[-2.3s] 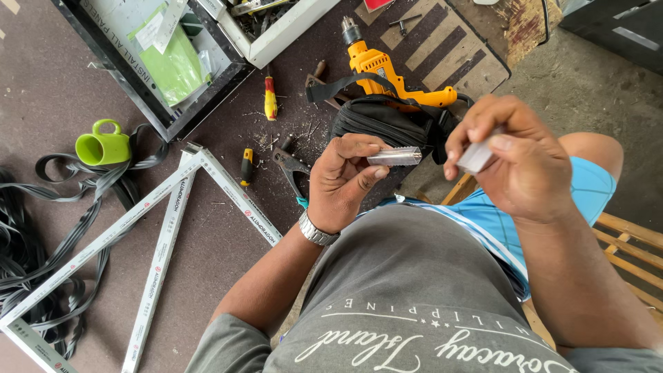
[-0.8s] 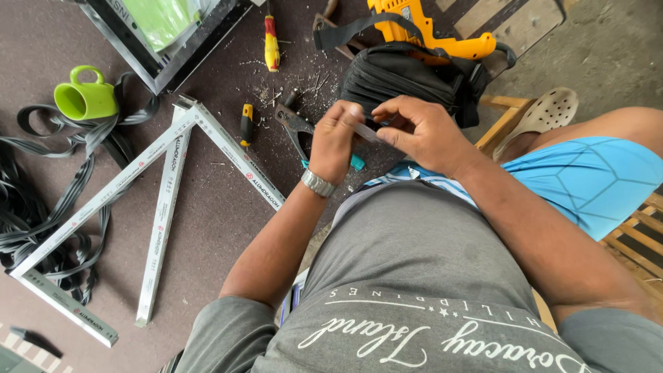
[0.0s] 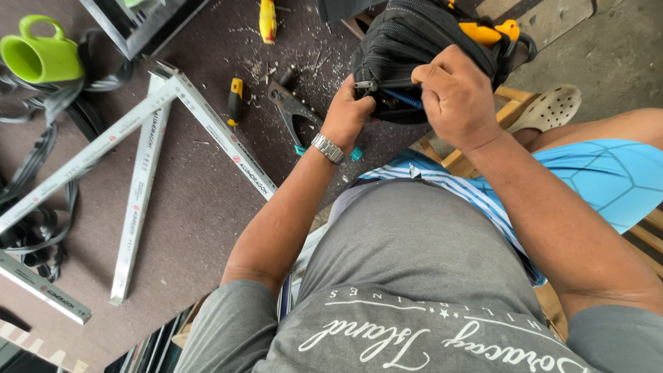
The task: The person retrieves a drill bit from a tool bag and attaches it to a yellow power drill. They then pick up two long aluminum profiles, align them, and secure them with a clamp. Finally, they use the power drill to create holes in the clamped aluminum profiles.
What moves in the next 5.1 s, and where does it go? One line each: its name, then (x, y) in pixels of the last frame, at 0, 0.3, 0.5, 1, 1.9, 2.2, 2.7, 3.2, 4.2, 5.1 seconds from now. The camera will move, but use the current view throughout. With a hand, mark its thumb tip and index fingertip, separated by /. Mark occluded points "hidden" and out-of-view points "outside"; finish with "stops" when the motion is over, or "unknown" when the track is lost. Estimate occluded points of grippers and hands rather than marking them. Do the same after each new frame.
black zippered tool bag: (420, 54) (432, 54) (440, 47) outside outside outside outside outside outside outside
left hand: (374, 100)/(378, 76) (380, 96)/(383, 83) (389, 99)/(392, 69) (502, 151)/(529, 100) (538, 178)/(554, 149) (532, 180)/(548, 153) (531, 181)/(546, 151) (533, 180)/(542, 147) (537, 182)/(555, 142) (536, 177)/(550, 131)
right hand: (426, 79)/(415, 77) (430, 77)/(419, 79) (421, 107)/(430, 69) (606, 164)/(642, 136) (611, 202)/(609, 187) (586, 195)/(599, 184) (594, 205)/(589, 196) (590, 207)/(604, 200) (577, 190)/(594, 171) (608, 195)/(627, 190)

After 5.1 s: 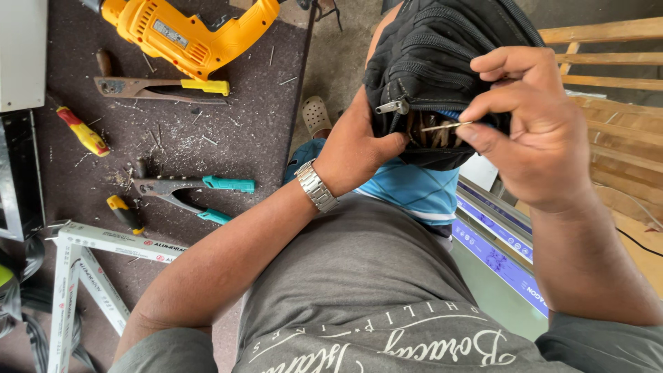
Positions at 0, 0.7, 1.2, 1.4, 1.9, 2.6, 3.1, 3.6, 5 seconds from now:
black zippered tool bag: (451, 78) (444, 70) (436, 73) (439, 74) (448, 65) (439, 67) (446, 74) (443, 75) (438, 56)
thin metal drill bit: (445, 126) (488, 123) (481, 122) (487, 118) hidden hidden hidden hidden hidden
left hand: (401, 137)/(391, 78) (388, 138)/(380, 89) (388, 138)/(375, 91) (395, 134)/(375, 93) (384, 139)/(369, 88) (370, 126)/(365, 128) (365, 116)/(352, 113) (365, 117)/(367, 115) (338, 122)/(355, 82)
right hand: (456, 133)/(466, 119) (508, 116)/(511, 105) (500, 111)/(500, 101) (507, 110)/(516, 92) (452, 144)/(450, 130) (424, 120)/(435, 83) (419, 113)/(406, 96) (423, 109)/(404, 89) (435, 152)/(434, 145)

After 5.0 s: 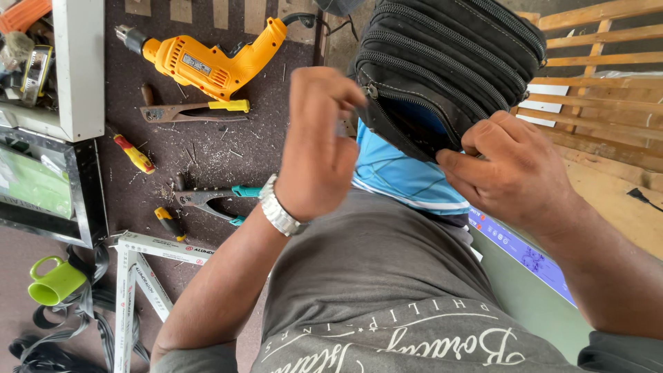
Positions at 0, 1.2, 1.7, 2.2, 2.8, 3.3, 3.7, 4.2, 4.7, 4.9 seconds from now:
black zippered tool bag: (448, 73) (512, 61) (507, 53) (462, 62) (457, 61) (450, 69) (483, 79) (437, 80) (459, 96) (493, 82)
left hand: (346, 137)/(360, 102) (404, 121)/(395, 119) (400, 108)/(421, 86) (376, 100)/(387, 77) (494, 152)/(511, 121) (509, 141)/(517, 129) (500, 167)/(497, 165) (493, 197)/(495, 194) (492, 185)/(555, 147) (502, 153)/(533, 145)
right hand: (444, 165)/(442, 159) (432, 155)/(439, 120) (430, 138)/(429, 139) (490, 142)/(512, 106) (504, 140)/(510, 137) (489, 148)/(517, 123) (540, 50)/(536, 33) outside outside outside

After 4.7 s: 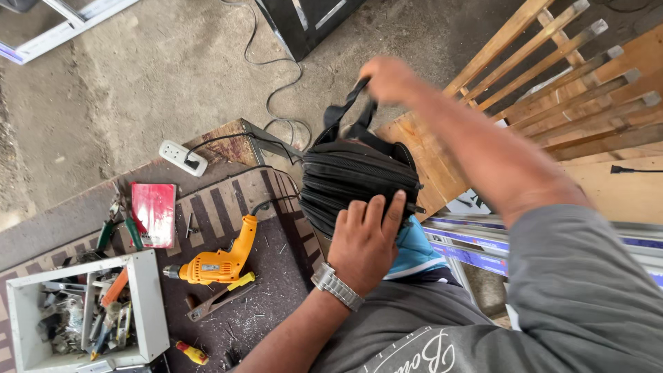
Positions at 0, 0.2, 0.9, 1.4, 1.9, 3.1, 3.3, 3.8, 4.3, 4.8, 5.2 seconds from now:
black zippered tool bag: (358, 184) (366, 167) (505, 47) (559, 44) hidden hidden hidden hidden hidden hidden hidden
yellow power drill: (217, 266) (217, 266) (217, 266) (217, 266) (217, 266) (217, 266) (217, 266) (217, 266) (225, 203) (213, 201) (204, 199)
thin metal drill bit: hidden hidden hidden hidden hidden hidden hidden (230, 286) (194, 258) (168, 254) (178, 219)
left hand: (389, 235)/(401, 191) (384, 210)/(398, 195) (343, 130)/(345, 106) (234, 211)/(229, 196) (236, 236)/(230, 223) (274, 270)/(263, 257) (264, 275)/(257, 263) (238, 284)/(241, 278) (196, 265)/(198, 253) (172, 253)/(176, 248) (179, 216)/(178, 216)
right hand: (370, 92)/(365, 94) (463, 47)/(453, 42) (591, 55)/(593, 50) (604, 39)/(608, 37) (617, 16)/(615, 21) unknown

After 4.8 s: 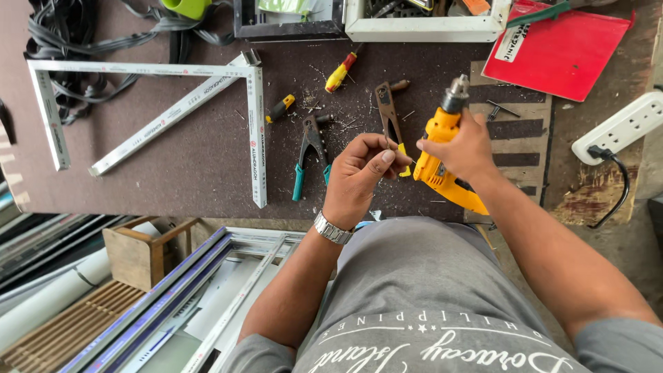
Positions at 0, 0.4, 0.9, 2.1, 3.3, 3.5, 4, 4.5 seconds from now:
yellow power drill: (439, 150) (449, 172) (448, 174) (461, 185) (459, 183) (457, 182) (459, 185) (462, 188)
thin metal drill bit: (387, 135) (433, 132) (429, 135) hidden hidden hidden hidden hidden
left hand: (389, 153)/(394, 147) (437, 138)/(437, 129) (431, 135)/(431, 130) (437, 145)/(439, 140) (436, 145)/(436, 140) (436, 147)/(436, 141) (438, 148)/(437, 142) (444, 152)/(441, 143)
right hand: (422, 146)/(449, 120) (426, 175)/(449, 144) (428, 185)/(441, 151) (438, 168)/(432, 147) (438, 170)/(438, 143) (437, 172)/(441, 147) (438, 172)/(437, 146) (437, 173)/(436, 154)

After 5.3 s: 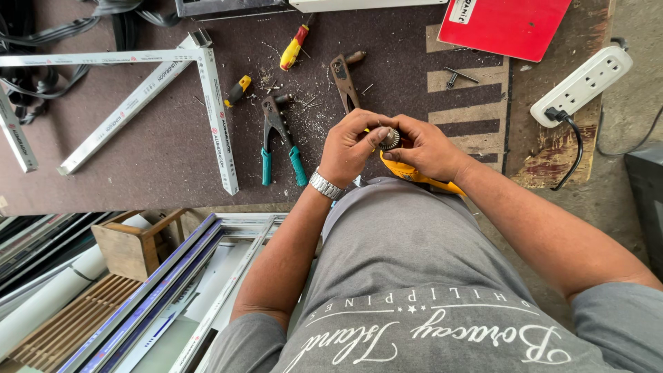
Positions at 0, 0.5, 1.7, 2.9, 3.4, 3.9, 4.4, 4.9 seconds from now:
yellow power drill: (406, 166) (408, 169) (407, 172) (295, 234) (200, 296) (169, 304) (146, 313) (156, 308)
thin metal drill bit: (371, 132) (383, 125) (383, 114) (264, 129) (179, 245) (142, 265) (106, 275) (106, 263)
metal T-shaped chuck key: (457, 77) (457, 77) (457, 77) (464, 85) (469, 85) (290, 238) (151, 330) (104, 324)
left hand: (387, 133)/(391, 121) (392, 135)/(383, 119) (391, 133)/(387, 124) (305, 213)/(299, 170) (208, 318)/(203, 252) (157, 320)/(176, 270) (107, 304)/(151, 283) (116, 295)/(150, 271)
right hand: (384, 155)/(379, 134) (386, 152)/(379, 138) (382, 149)/(386, 136) (478, 85)/(477, 75) (481, 89)/(484, 82) (312, 255)/(303, 247) (178, 328)/(143, 345) (140, 333)/(115, 350)

